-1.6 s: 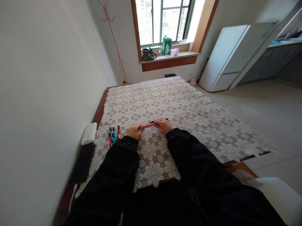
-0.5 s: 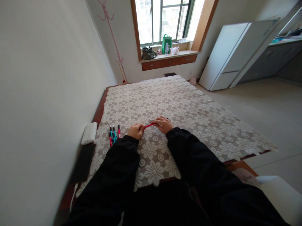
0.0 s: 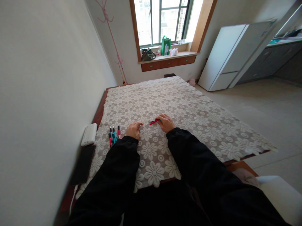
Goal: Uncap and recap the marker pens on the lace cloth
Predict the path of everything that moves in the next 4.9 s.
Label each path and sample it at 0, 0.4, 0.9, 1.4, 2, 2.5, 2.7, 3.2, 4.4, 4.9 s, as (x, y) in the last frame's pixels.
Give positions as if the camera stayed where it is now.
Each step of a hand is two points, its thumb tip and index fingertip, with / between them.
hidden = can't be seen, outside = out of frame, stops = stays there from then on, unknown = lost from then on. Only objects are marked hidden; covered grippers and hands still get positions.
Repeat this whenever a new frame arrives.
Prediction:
red marker pen: (155, 121) (153, 128) stops
right hand: (157, 121)/(154, 120) (154, 127)/(153, 126) (154, 128)/(153, 128) (155, 127)/(153, 125) (156, 123)/(156, 125) (157, 122)/(156, 124) (157, 122)/(156, 124) (158, 122)/(157, 123) (155, 125)/(154, 125) (154, 126)/(153, 126)

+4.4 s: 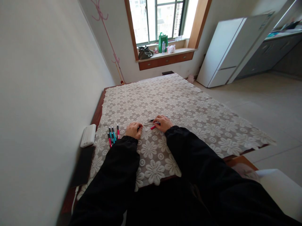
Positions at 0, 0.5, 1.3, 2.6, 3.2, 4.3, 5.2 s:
left hand: (141, 128)/(142, 127) (140, 127)/(141, 126) (141, 129)/(142, 125) (143, 129)/(143, 128) (146, 130)/(146, 130) (145, 129)/(146, 129) (147, 128)/(146, 128)
right hand: (154, 124)/(153, 123) (153, 125)/(152, 125) (153, 126)/(152, 126) (152, 129)/(152, 128) (152, 130)/(151, 129) (152, 125)/(150, 122) (150, 129)/(147, 128)

